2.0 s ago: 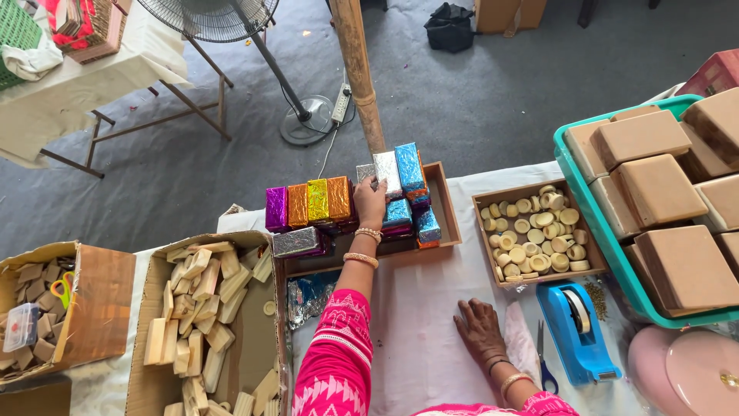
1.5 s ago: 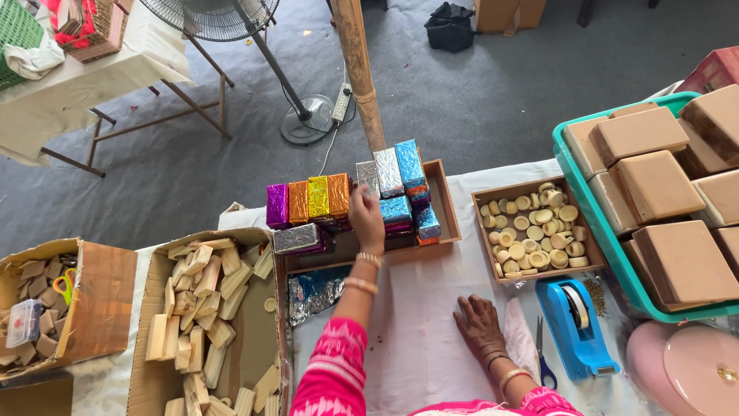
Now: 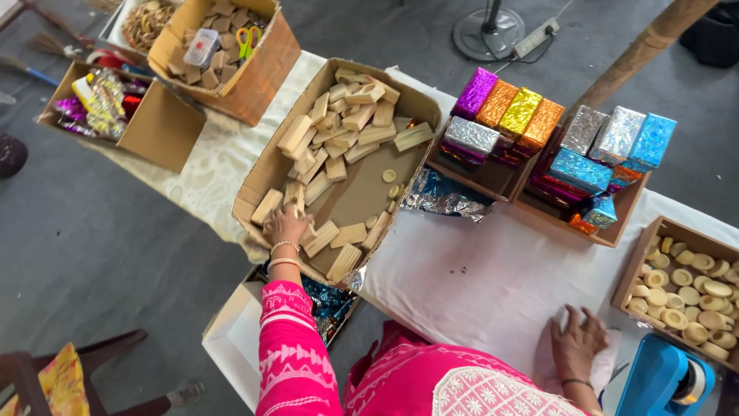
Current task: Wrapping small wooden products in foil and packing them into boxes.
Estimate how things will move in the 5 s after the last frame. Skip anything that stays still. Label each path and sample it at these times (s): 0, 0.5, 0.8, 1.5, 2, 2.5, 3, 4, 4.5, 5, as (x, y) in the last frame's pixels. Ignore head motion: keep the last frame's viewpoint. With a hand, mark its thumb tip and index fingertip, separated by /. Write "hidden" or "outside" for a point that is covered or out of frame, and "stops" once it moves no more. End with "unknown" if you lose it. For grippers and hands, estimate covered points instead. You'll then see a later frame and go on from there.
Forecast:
wooden box with swivel lid: (294, 198) (296, 193) (423, 264) (476, 330) (475, 333) (509, 346) (540, 293) (547, 300) (566, 298) (561, 279)
pale pink cloth: (603, 356) (595, 383) (581, 332) (494, 339) (486, 336) (536, 341) (530, 264) (580, 347) (582, 353) (573, 355)
left hand: (311, 214)/(291, 204) (302, 209)/(292, 208) (404, 279)/(403, 265) (481, 341)/(475, 317) (481, 347)/(472, 333) (490, 329)/(485, 333) (505, 252)/(531, 274) (515, 309)/(518, 298) (504, 303)/(549, 290) (618, 316)/(636, 306)
right hand: (551, 321)/(566, 305) (586, 389)/(586, 380) (596, 333)/(592, 324) (482, 346)/(469, 342) (493, 337)/(487, 347) (556, 335)/(544, 328) (507, 284)/(515, 270) (582, 353)/(588, 348) (554, 367)/(576, 353) (555, 370)/(581, 357)

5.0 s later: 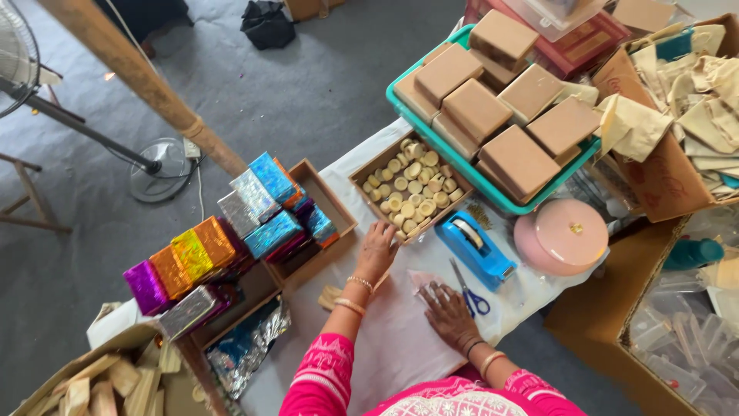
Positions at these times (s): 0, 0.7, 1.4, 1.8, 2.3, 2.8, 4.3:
pale pink cloth: (424, 283) (424, 283) (424, 283) (424, 283) (424, 283) (393, 305) (435, 310)
small round wooden cup: hidden hidden hidden hidden (403, 193) hidden (369, 273)
left hand: (401, 245)/(397, 229) (419, 203)/(427, 187) (451, 194)/(452, 173) (425, 211)/(422, 202) (417, 221)/(412, 202) (399, 320)/(396, 304) (373, 277)/(369, 275)
right hand: (428, 312)/(423, 288) (431, 312)/(427, 286) (431, 313)/(429, 288) (430, 316)/(427, 290) (437, 317)/(425, 297) (403, 323)/(394, 309) (445, 299)/(442, 301)

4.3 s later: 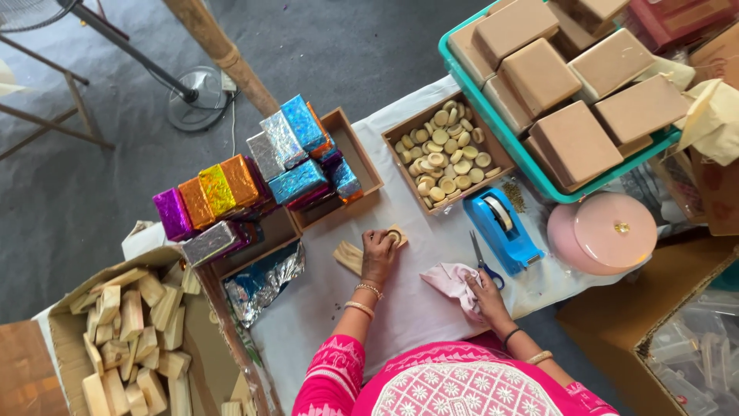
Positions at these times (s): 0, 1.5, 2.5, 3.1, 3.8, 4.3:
pale pink cloth: (454, 284) (481, 282) (490, 255) (418, 300) (429, 264) (458, 258)
small round wooden cup: hidden hidden (447, 219) (410, 307) (377, 251) (378, 247)
left hand: (396, 242)/(394, 238) (444, 167)/(439, 165) (448, 226)/(444, 216) (416, 311)/(405, 292) (384, 259)/(370, 249) (375, 258)/(347, 243)
right hand: (467, 275)/(463, 276) (494, 278)/(491, 279) (496, 259)/(493, 251) (422, 319)/(414, 302) (437, 263)/(441, 260) (424, 260)/(421, 242)

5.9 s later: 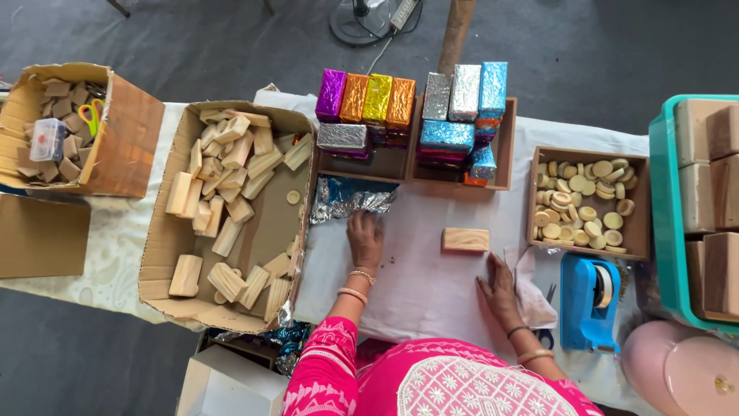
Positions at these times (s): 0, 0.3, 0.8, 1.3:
left hand: (380, 221)/(376, 211) (379, 243)/(372, 218) (368, 309)/(363, 285) (342, 340)/(341, 330)

